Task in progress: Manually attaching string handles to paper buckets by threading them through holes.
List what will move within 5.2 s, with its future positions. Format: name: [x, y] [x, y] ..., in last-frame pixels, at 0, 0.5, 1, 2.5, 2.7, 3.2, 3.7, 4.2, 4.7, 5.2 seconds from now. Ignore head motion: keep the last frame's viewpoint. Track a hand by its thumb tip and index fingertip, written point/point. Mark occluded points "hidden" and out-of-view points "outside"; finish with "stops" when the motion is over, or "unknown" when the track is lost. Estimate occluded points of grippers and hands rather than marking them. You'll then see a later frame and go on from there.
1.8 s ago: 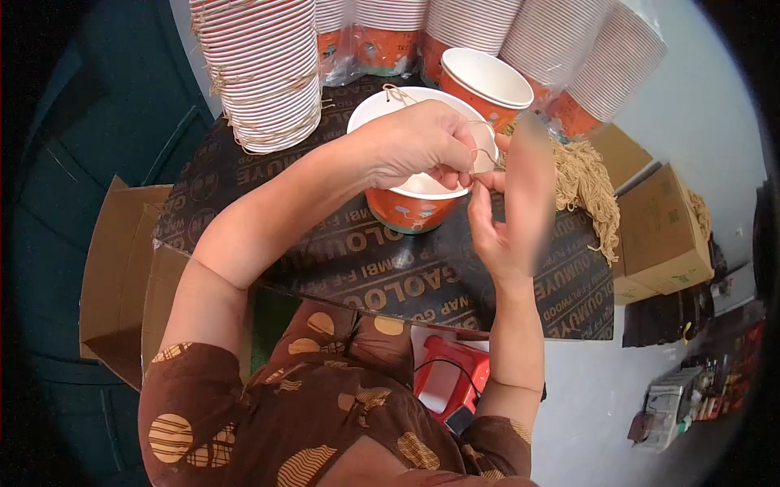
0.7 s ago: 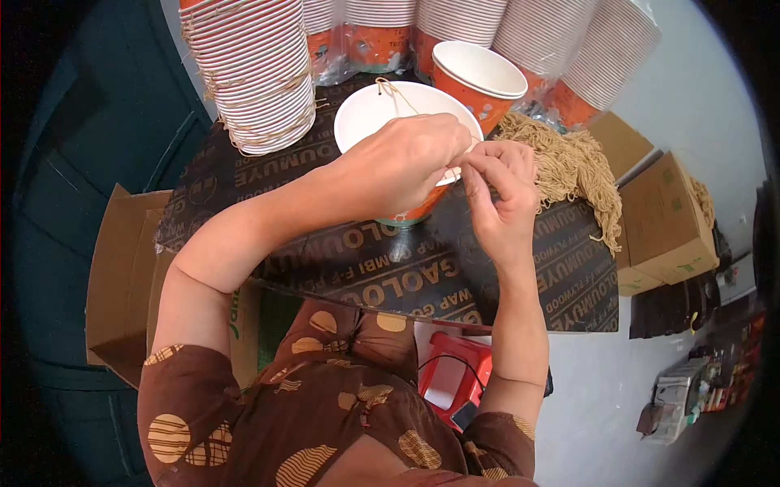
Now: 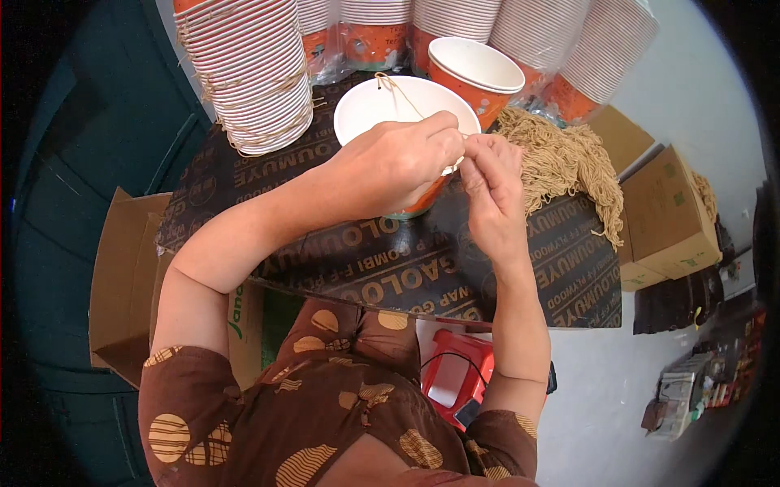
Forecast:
tan string handle: [416, 110] [415, 109] [395, 95] [391, 96] [395, 100] [393, 100] [395, 99] [400, 99] [397, 92] [401, 98]
left hand: [439, 166]/[440, 157] [441, 167]/[443, 161] [443, 153]/[436, 147] [431, 149]/[429, 142] [424, 156]/[427, 148] [433, 162]/[437, 153] [439, 155]/[440, 141] [431, 154]/[432, 145] [437, 169]/[432, 162] [438, 172]/[435, 163]
right hand: [464, 165]/[455, 147] [458, 167]/[461, 167] [465, 172]/[467, 168] [456, 177]/[455, 174] [458, 173]/[459, 170] [457, 164]/[462, 162] [450, 166]/[452, 160] [452, 167]/[457, 166] stops

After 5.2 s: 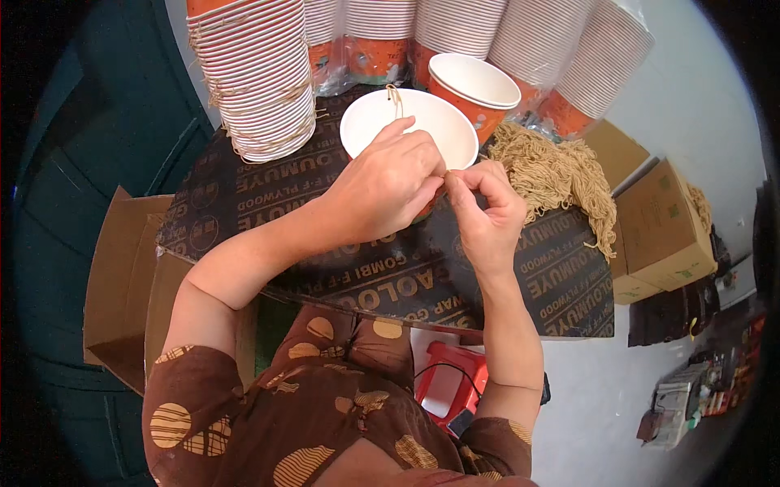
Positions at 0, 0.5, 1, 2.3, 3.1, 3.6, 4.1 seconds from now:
orange paper bucket: [408, 150] [412, 149] [412, 147] [383, 182] [382, 177] [393, 180] [393, 179]
tan string handle: [401, 112] [408, 115] [411, 125] [386, 179] [392, 176] [423, 171] [423, 193]
left hand: [435, 184]/[432, 175] [436, 189]/[431, 169] [427, 186]/[425, 176] [380, 281]/[384, 269] [388, 259]/[385, 252] [400, 200]/[397, 197] [405, 193]/[398, 189]
right hand: [447, 181]/[451, 182] [446, 180]/[450, 181] [461, 179]/[460, 176] [412, 222]/[402, 194] [426, 247]/[423, 237] [435, 228]/[433, 223] [443, 259]/[435, 257]

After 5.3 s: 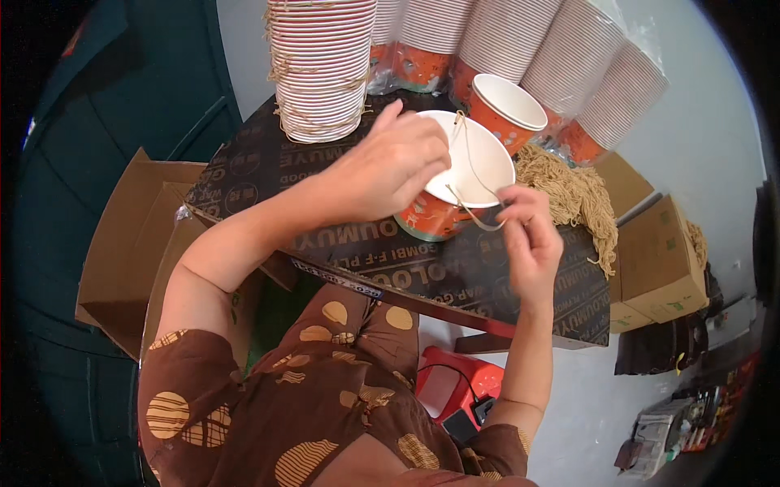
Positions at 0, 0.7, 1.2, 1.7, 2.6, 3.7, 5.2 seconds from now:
orange paper bucket: [453, 177] [437, 157] [165, 7] outside outside stops
tan string handle: [485, 186] [421, 96] hidden hidden hidden hidden hidden
left hand: [432, 168]/[436, 164] [355, 143]/[354, 145] [139, 38]/[150, 25] unknown
right hand: [507, 224]/[504, 219] [539, 205]/[535, 196] [531, 205]/[526, 200] [519, 211]/[514, 207] [517, 211]/[511, 207] [522, 209]/[516, 204] [506, 214]/[501, 210]

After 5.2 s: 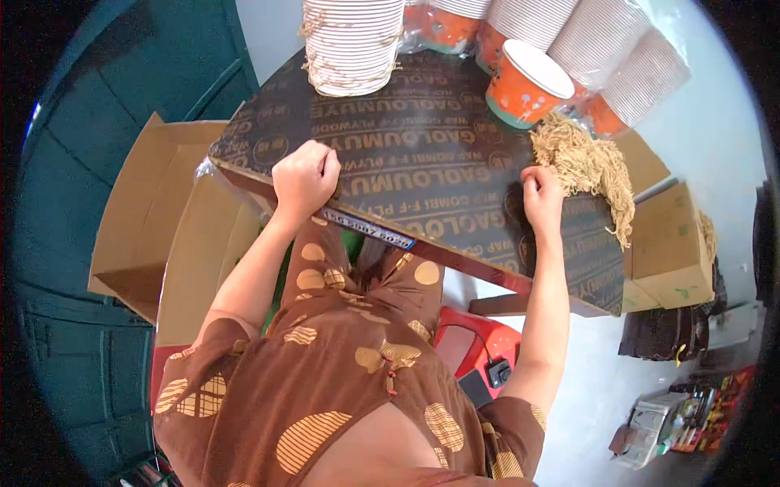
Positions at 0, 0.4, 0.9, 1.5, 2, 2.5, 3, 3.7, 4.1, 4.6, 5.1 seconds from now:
orange paper bucket: [537, 69] [537, 69] [539, 68] [527, 83] [522, 90] [518, 113] [533, 117] [574, 119] [555, 110] [518, 133] [479, 114]
orange paper bucket: [524, 93] [524, 93] [525, 91] [500, 91] [484, 91] [483, 104] [480, 98] [465, 64] [456, 66] [467, 67] [500, 57]
left hand: [332, 153]/[328, 158] [331, 152]/[327, 158] [457, 107]/[446, 112] [457, 69]/[433, 61] [449, 69]/[462, 57] [455, 78]/[470, 60] [448, 71]/[465, 55] [455, 88]/[396, 53] [445, 111]/[387, 68] [448, 94]/[421, 77] [431, 60]/[443, 68]
right hand: [531, 176]/[527, 172] [525, 178]/[520, 174] [548, 110]/[554, 84] [543, 110]/[540, 110] [534, 126]/[522, 115] [532, 135]/[522, 145] [553, 134]/[539, 141] [606, 149]/[594, 143] [588, 135]/[584, 137] [562, 144]/[565, 142] [524, 142]/[526, 128]

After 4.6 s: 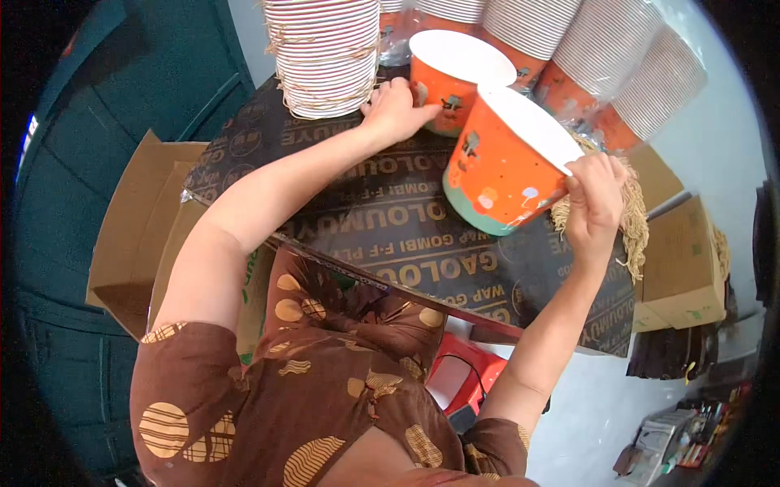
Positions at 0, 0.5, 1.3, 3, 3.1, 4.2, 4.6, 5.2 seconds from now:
orange paper bucket: [512, 158] [470, 134] [465, 129] [444, 136] stops
orange paper bucket: [456, 79] [486, 70] stops
tan string handle: hidden hidden hidden hidden hidden hidden [550, 191] [525, 218]
left hand: [438, 111]/[408, 93] [414, 74]/[429, 82] [414, 108]/[427, 109] [397, 81]/[409, 88] [398, 81]/[410, 88] [395, 82]/[408, 89] stops
right hand: [565, 171]/[569, 169] [519, 169]/[520, 153] [591, 211]/[591, 207] [557, 205]/[555, 201] [558, 205]/[555, 202] [565, 188]/[564, 186] [545, 180]/[547, 180] [516, 203]/[509, 206]

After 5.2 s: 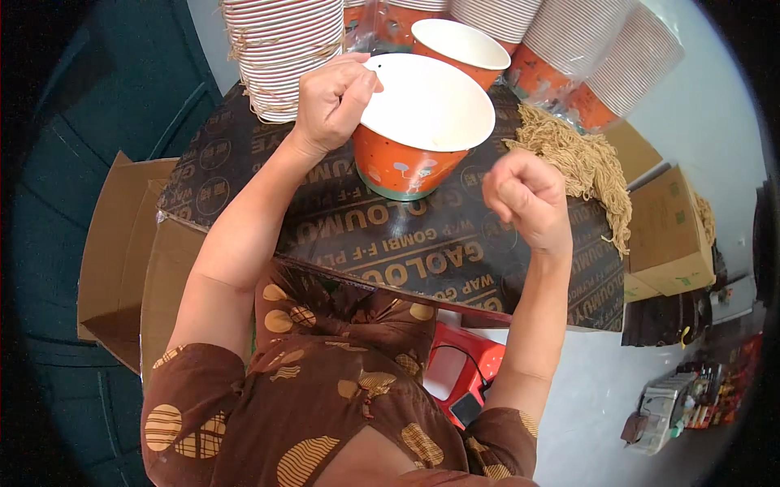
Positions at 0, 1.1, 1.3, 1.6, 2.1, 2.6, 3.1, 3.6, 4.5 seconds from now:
orange paper bucket: [419, 124] [397, 137] [385, 148] [384, 163] [397, 175] [400, 185] [397, 178] stops
tan string handle: [509, 207] [519, 227] [496, 255] [487, 248] [519, 241] stops
left hand: [367, 77]/[375, 88] [403, 173]/[404, 165] [389, 185]/[385, 180] [388, 212]/[382, 204] [403, 226]/[401, 214] [399, 219]/[412, 209] [443, 209]/[447, 205] [448, 211]/[437, 207] [449, 202]/[449, 206]
right hand: [499, 192]/[492, 196] [437, 240]/[430, 240] [419, 277]/[421, 276] [452, 237]/[457, 239] [454, 227]/[462, 234] [455, 227]/[464, 234] unknown

